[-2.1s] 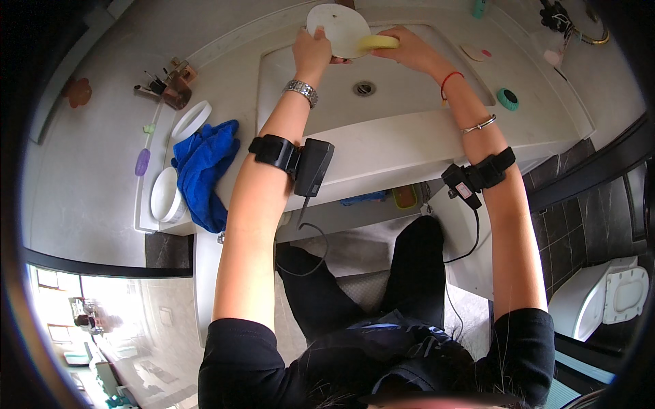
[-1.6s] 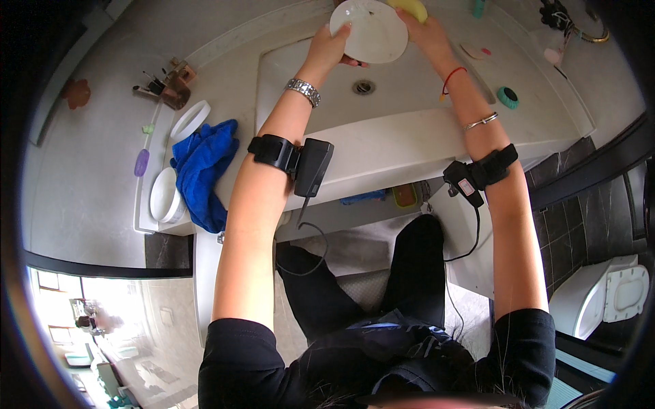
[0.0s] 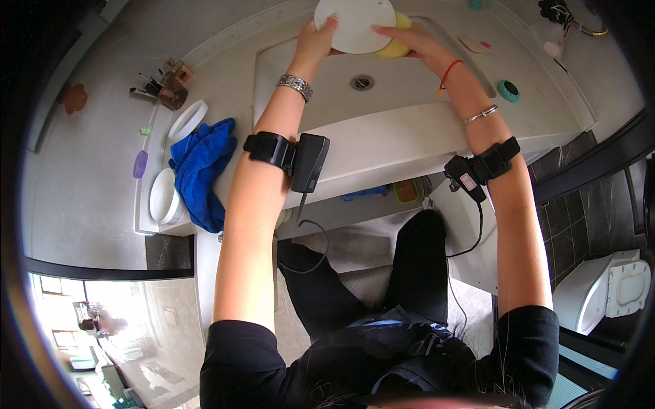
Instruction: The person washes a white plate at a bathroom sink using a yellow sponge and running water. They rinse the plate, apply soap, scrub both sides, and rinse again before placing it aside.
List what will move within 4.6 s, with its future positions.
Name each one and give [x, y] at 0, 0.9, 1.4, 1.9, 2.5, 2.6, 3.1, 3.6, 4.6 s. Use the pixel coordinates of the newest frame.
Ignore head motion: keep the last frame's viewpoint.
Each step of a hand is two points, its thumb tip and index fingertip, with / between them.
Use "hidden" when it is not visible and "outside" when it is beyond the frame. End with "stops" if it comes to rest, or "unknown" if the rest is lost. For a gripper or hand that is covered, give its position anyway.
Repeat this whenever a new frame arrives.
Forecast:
small white plate: [355, 21] [345, 23] [375, 33] [328, 18] [347, 34] [357, 36] [348, 26] [360, 28] [369, 18]
round yellow sponge: [395, 37] [381, 49] [414, 9] [390, 20] [371, 43] [373, 34] [364, 43] [406, 7] [405, 28]
left hand: [340, 16]/[338, 19] [333, 16]/[331, 21] [374, 42]/[367, 32] [338, 21]/[333, 16] [330, 18]/[341, 30] [334, 17]/[343, 28] [323, 14]/[337, 29] [340, 16]/[342, 25] [321, 12]/[347, 35]
right hand: [374, 27]/[382, 29] [368, 36]/[373, 39] [386, 6]/[394, 12] [384, 11]/[386, 18] [373, 46]/[374, 34] [377, 39]/[380, 28] [368, 43]/[360, 35] [396, 13]/[401, 6] [385, 19]/[395, 21]

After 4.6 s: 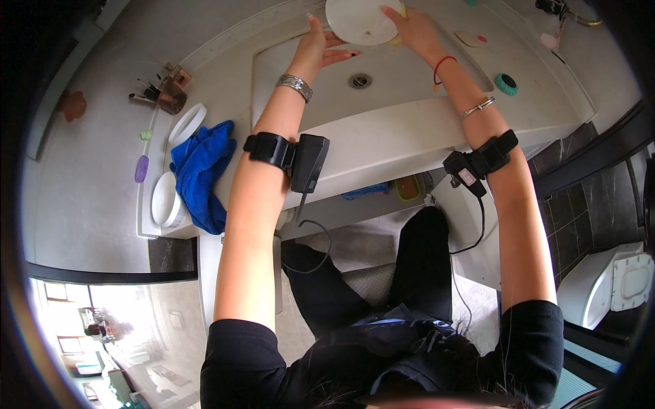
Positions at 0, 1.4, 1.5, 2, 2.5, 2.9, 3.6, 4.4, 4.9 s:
small white plate: [363, 16] [335, 34] [341, 36] [347, 31] [319, 29] [330, 28] [324, 37] [357, 41] [349, 41]
round yellow sponge: [400, 25] [382, 10] [372, 21] [413, 11] [370, 20] [384, 16] [385, 28] [369, 11] [352, 17]
left hand: [315, 12]/[343, 34] [340, 23]/[330, 21] [343, 22]/[335, 20] [345, 21]/[338, 16] [313, 17]/[308, 17] [332, 17]/[322, 15] [336, 35]/[326, 39] [363, 38]/[360, 32] [353, 33]/[349, 31]
right hand: [379, 16]/[390, 18] [375, 6]/outside [369, 15]/[376, 5] [409, 2]/outside [375, 33]/[371, 24] [392, 16]/[394, 10] [384, 23]/[387, 24] [374, 26]/[368, 13] [365, 25]/[351, 7]

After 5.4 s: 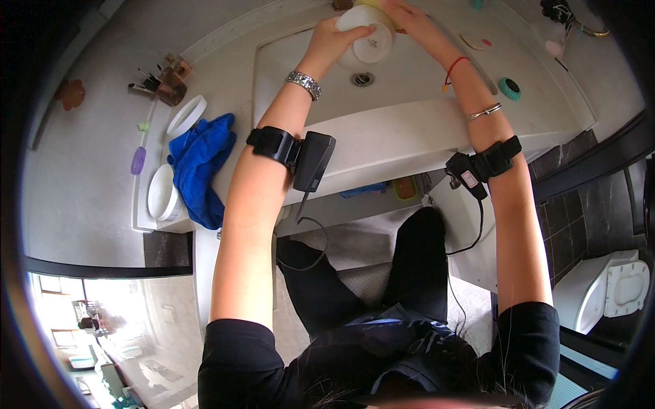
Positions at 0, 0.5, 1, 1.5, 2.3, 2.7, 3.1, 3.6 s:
small white plate: [366, 34] [366, 30] [363, 23] [358, 19] [349, 18] [316, 25] [331, 22] [348, 13]
round yellow sponge: [377, 7] [402, 14] [391, 6] [410, 7] [406, 7] [360, 30] [367, 17] [396, 16]
left hand: [374, 29]/[366, 24] [368, 25]/[365, 19] [355, 14]/[350, 8] [350, 9]/[346, 4] [338, 6]/[337, 2] [305, 12]/[304, 15] [330, 9]/[324, 8] [341, 4]/outside
right hand: [384, 8]/outside [404, 0]/outside [396, 3]/[381, 5] outside [399, 1]/outside [357, 38]/[357, 10] [362, 30]/[362, 3] [375, 12]/[371, 11]

